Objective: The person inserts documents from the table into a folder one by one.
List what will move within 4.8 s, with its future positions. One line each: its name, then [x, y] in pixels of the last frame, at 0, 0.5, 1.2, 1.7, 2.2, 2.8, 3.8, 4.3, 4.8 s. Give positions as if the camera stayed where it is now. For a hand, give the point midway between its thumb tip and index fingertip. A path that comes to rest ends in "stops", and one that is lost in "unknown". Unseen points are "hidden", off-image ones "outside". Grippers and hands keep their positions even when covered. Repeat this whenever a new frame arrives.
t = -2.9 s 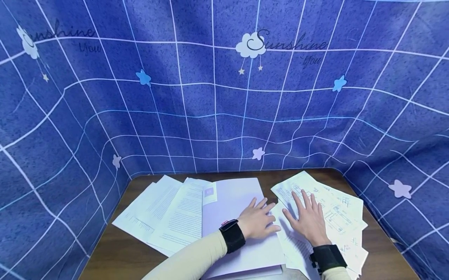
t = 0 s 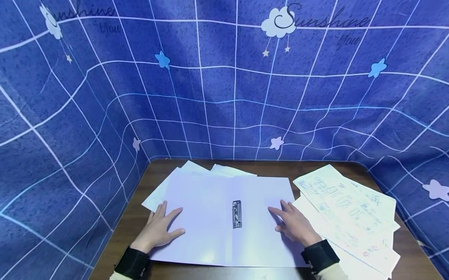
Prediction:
left hand: [178, 219] [183, 223] [190, 222] [203, 220] [226, 215] [233, 215] stops

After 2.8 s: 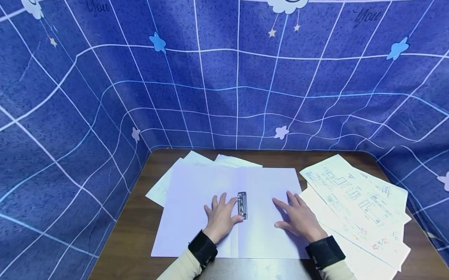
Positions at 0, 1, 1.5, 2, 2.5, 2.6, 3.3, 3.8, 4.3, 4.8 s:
left hand: [235, 208] [236, 206] [237, 206] [237, 207] [236, 209] [236, 210] [235, 195] [234, 184] stops

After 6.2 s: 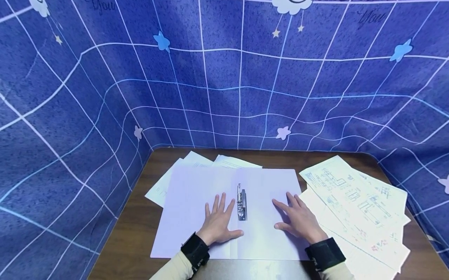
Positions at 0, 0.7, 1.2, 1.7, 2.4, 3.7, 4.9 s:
technical drawing sheet: [352, 198] [352, 198] [352, 198] [352, 198] [349, 201] [362, 189] [278, 204]
right hand: [270, 213] [270, 212] [288, 200] [354, 192] [361, 200] [397, 186] [306, 202]

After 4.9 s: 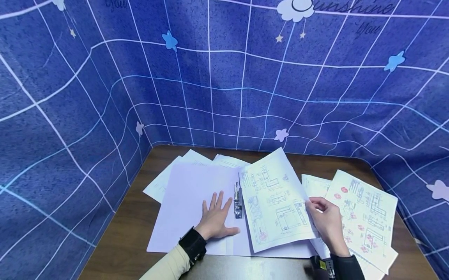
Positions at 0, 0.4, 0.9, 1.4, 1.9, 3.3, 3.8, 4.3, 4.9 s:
technical drawing sheet: [276, 202] [273, 204] [271, 209] stops
right hand: [302, 201] [297, 205] [296, 213] [293, 217] [292, 218] [290, 218] [290, 218] [290, 218] [313, 204]

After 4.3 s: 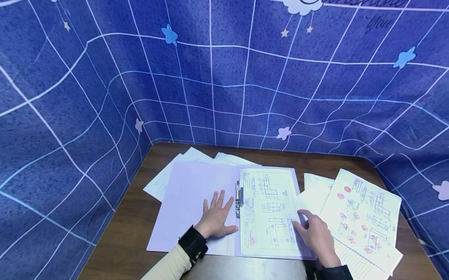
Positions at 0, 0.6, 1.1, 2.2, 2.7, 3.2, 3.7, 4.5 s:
right hand: [293, 218] [317, 204] [354, 205] [340, 194] [314, 187] [311, 188] [310, 189] [318, 189]

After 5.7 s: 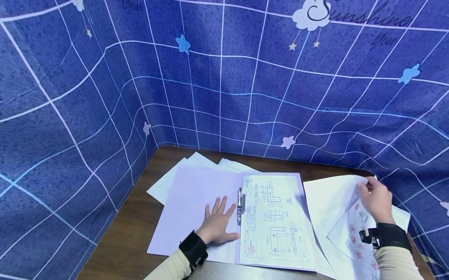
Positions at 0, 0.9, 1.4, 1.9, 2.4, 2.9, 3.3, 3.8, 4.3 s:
printed text sheet: [340, 222] [344, 201] [355, 175] [360, 171] [360, 203] [341, 214] [309, 217] [286, 218] [281, 218]
right hand: [356, 183] [372, 168] [391, 156] [418, 146] [403, 160] [368, 169] [327, 172] [302, 173] [296, 173]

